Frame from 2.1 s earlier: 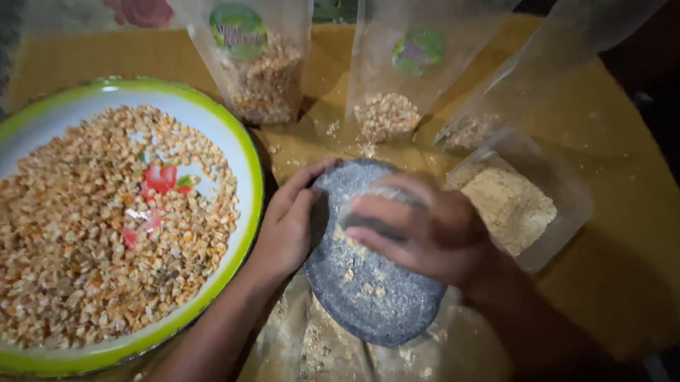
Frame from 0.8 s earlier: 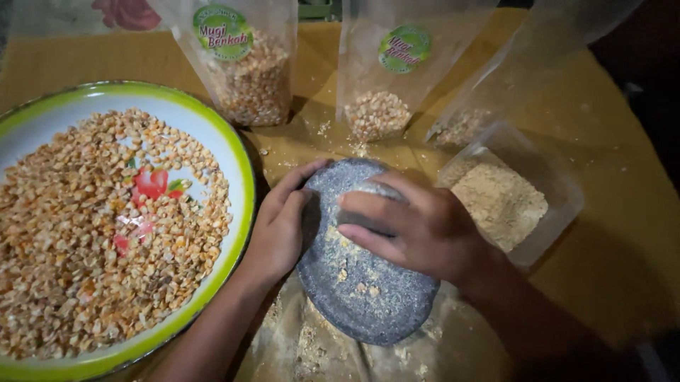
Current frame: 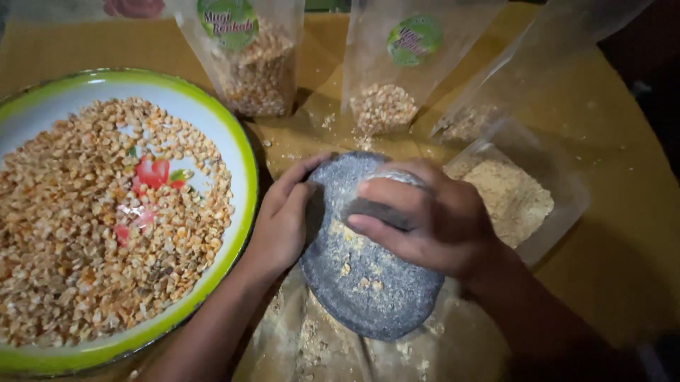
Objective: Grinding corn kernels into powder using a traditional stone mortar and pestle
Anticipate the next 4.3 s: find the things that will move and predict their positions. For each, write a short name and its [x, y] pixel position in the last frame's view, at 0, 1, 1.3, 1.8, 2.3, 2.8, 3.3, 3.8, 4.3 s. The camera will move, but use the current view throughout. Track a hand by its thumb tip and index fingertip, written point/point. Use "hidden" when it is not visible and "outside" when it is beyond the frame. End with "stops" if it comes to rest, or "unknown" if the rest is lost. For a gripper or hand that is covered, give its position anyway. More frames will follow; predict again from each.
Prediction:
stone pestle: [385, 204] [368, 216] [379, 207] [370, 206] [366, 203] [364, 207] [369, 210] [370, 222] [382, 205]
right hand: [352, 220]/[370, 190] [342, 239]/[348, 204] [351, 225]/[379, 188] [341, 223]/[352, 194] [338, 217]/[343, 190] [335, 226]/[337, 202] [341, 233]/[345, 197] [345, 253]/[349, 215] [352, 217]/[365, 189]

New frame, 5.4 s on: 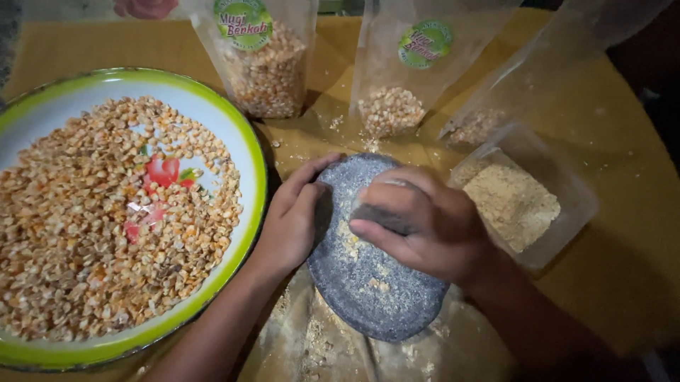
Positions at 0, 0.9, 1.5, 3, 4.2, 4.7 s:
stone pestle: [385, 210] [367, 230] [380, 199] [396, 245] [393, 217] [403, 209]
right hand: [353, 225]/[369, 193] [334, 243]/[343, 224] [352, 207]/[365, 175] [367, 284]/[369, 251] [360, 237]/[375, 215] [366, 225]/[399, 199]

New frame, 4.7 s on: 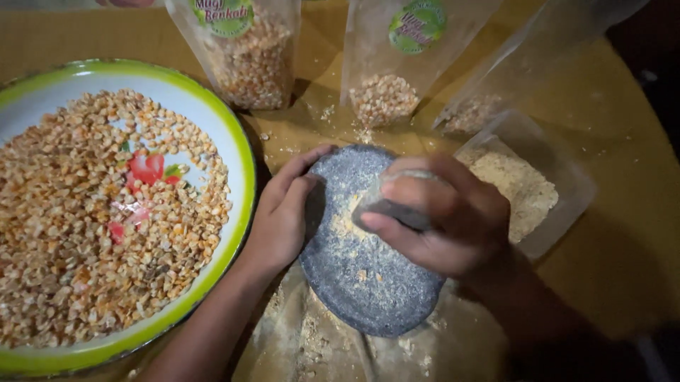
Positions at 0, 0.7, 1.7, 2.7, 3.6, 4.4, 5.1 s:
stone pestle: [395, 204] [380, 222] [377, 227] [397, 234] [385, 207] [372, 211] [389, 202]
right hand: [358, 220]/[391, 194] [345, 240]/[357, 220] [340, 249]/[350, 222] [359, 271]/[372, 240] [350, 224]/[371, 199] [335, 232]/[344, 208] [347, 213]/[361, 189]

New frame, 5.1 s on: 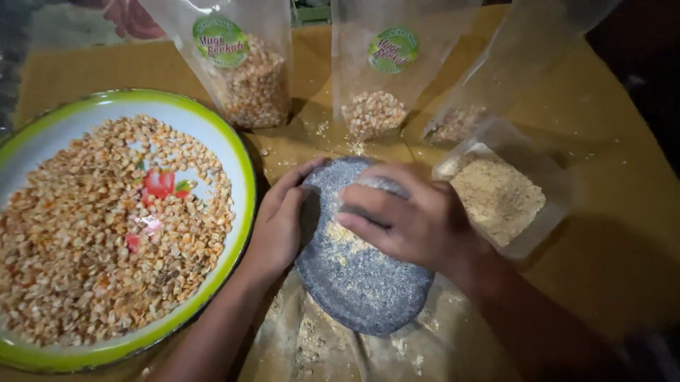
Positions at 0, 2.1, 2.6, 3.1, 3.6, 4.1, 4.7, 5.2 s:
stone pestle: [373, 204] [344, 231] [369, 187] [358, 184] [374, 187] [379, 180] [371, 181] [363, 194]
left hand: [304, 187]/[327, 160] outside [301, 140]/[313, 137] [297, 153]/[312, 153] [301, 150]/[320, 154] stops
right hand: [335, 215]/[346, 193] [319, 263]/[302, 234] [346, 206]/[347, 176] [331, 201]/[331, 180] [367, 197]/[367, 155] [356, 193]/[374, 152] [348, 198]/[369, 154] [342, 209]/[358, 173]

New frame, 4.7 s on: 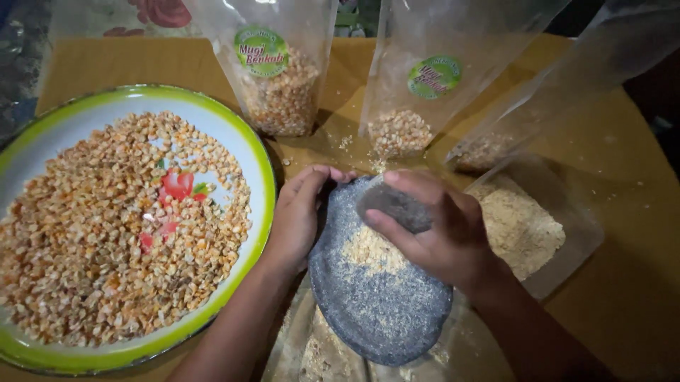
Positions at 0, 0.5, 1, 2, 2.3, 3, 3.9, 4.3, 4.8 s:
stone pestle: [394, 206] [384, 218] [392, 221] [390, 217] [394, 234] [388, 232] [375, 223] [366, 231] [379, 223]
right hand: [367, 219]/[396, 180] [359, 229]/[383, 197] [369, 238]/[396, 205] [373, 228]/[383, 195] [368, 254]/[381, 221] [359, 255]/[378, 218] [347, 240]/[363, 206] [334, 249]/[343, 224] [351, 238]/[368, 206]

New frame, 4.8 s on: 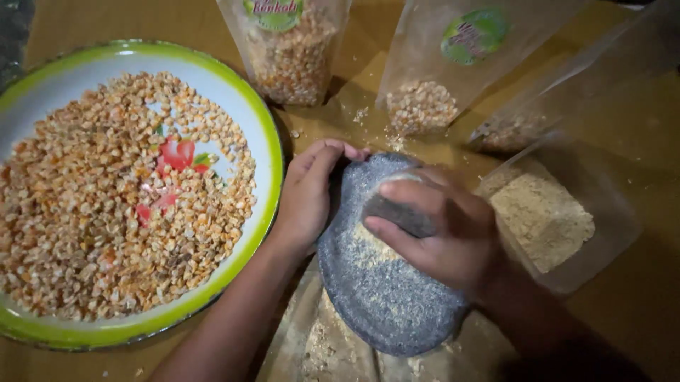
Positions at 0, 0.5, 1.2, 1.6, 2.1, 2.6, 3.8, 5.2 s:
stone pestle: [399, 209] [434, 187] [411, 190] [415, 195] [418, 192] [411, 222] [402, 231] [396, 224]
right hand: [366, 224]/[390, 190] [408, 194]/[445, 149] [380, 199]/[402, 164] [383, 207]/[408, 174] [383, 207]/[404, 173] [377, 235]/[395, 213] [372, 249]/[388, 233] [364, 238]/[379, 213]

